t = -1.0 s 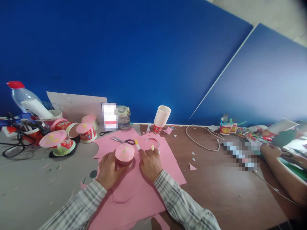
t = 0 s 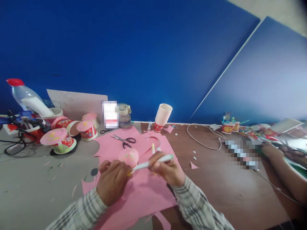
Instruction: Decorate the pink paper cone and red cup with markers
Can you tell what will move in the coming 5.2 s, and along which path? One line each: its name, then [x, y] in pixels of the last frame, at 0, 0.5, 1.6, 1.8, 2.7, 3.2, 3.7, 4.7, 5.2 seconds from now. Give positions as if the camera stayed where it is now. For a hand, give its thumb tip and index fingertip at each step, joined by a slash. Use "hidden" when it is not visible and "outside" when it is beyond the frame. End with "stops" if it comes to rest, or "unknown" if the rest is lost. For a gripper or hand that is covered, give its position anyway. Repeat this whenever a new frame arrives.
white marker with green end: [153, 163] [161, 148] [161, 171] [154, 178] [146, 180] stops
left hand: [130, 175]/[132, 172] [122, 174]/[124, 156] [133, 171]/[133, 153] [132, 170]/[133, 153] [135, 172]/[132, 156] [137, 169]/[130, 157] stops
right hand: [158, 162]/[154, 162] [154, 147]/[152, 145] [157, 169]/[151, 161] [147, 176]/[143, 169] [141, 178]/[136, 170] [139, 179]/[134, 171] stops

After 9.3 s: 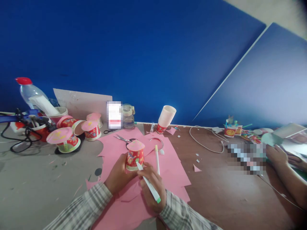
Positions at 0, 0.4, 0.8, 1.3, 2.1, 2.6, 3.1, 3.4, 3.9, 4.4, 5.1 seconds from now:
white marker with green end: [148, 182] [148, 183] [148, 183] [148, 183] [146, 184] [148, 183] [147, 183] [148, 183] [149, 183] [146, 183] [153, 177]
right hand: [142, 181]/[137, 174] [142, 181]/[137, 175] [141, 182]/[137, 175] [141, 181]/[137, 175] [140, 182]/[136, 176] [141, 180]/[136, 175] [140, 182]/[136, 175] [142, 181]/[138, 175] [141, 182]/[138, 174] [140, 182]/[136, 174] [147, 178]/[146, 167]

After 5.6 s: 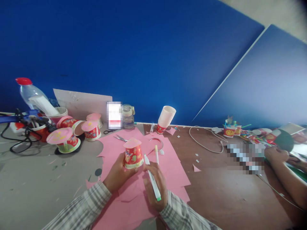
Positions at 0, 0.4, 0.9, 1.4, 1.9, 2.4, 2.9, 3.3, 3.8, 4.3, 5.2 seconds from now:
white marker with green end: [153, 178] [147, 186] [146, 186] [148, 184] [147, 185] [146, 186] stops
right hand: [146, 179]/[144, 169] [140, 185]/[136, 178] [138, 185]/[134, 179] [141, 181]/[137, 175] [140, 183]/[135, 177] [139, 184]/[134, 178] stops

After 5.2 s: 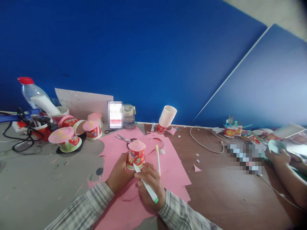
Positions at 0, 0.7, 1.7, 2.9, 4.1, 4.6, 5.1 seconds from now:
white marker with green end: [146, 184] [158, 176] [152, 177] [151, 176] [155, 183] [155, 180] [158, 174]
left hand: [140, 167]/[136, 158] [139, 168]/[135, 155] [136, 167]/[135, 152] [131, 161]/[136, 153] [137, 167]/[138, 153] stops
right hand: [139, 182]/[134, 178] [152, 176]/[149, 165] [144, 178]/[145, 165] [142, 179]/[144, 165] [151, 181]/[143, 173] [149, 176]/[144, 169] [153, 171]/[147, 164]

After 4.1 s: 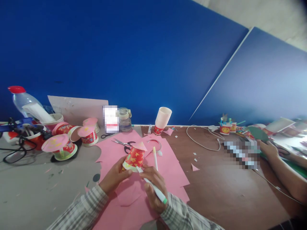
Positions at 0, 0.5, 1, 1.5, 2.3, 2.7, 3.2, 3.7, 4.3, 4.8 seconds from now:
white marker with green end: [152, 185] [151, 182] [155, 176] [155, 178] [152, 179] [150, 181] [154, 178] [153, 178] [152, 181] [150, 183]
right hand: [147, 184]/[140, 176] [146, 179]/[140, 172] [149, 173]/[143, 167] [150, 173]/[144, 169] [147, 177]/[142, 168] [144, 180]/[140, 170] [149, 176]/[143, 168] [147, 175]/[143, 168] [146, 179]/[142, 170] [143, 182]/[140, 171]

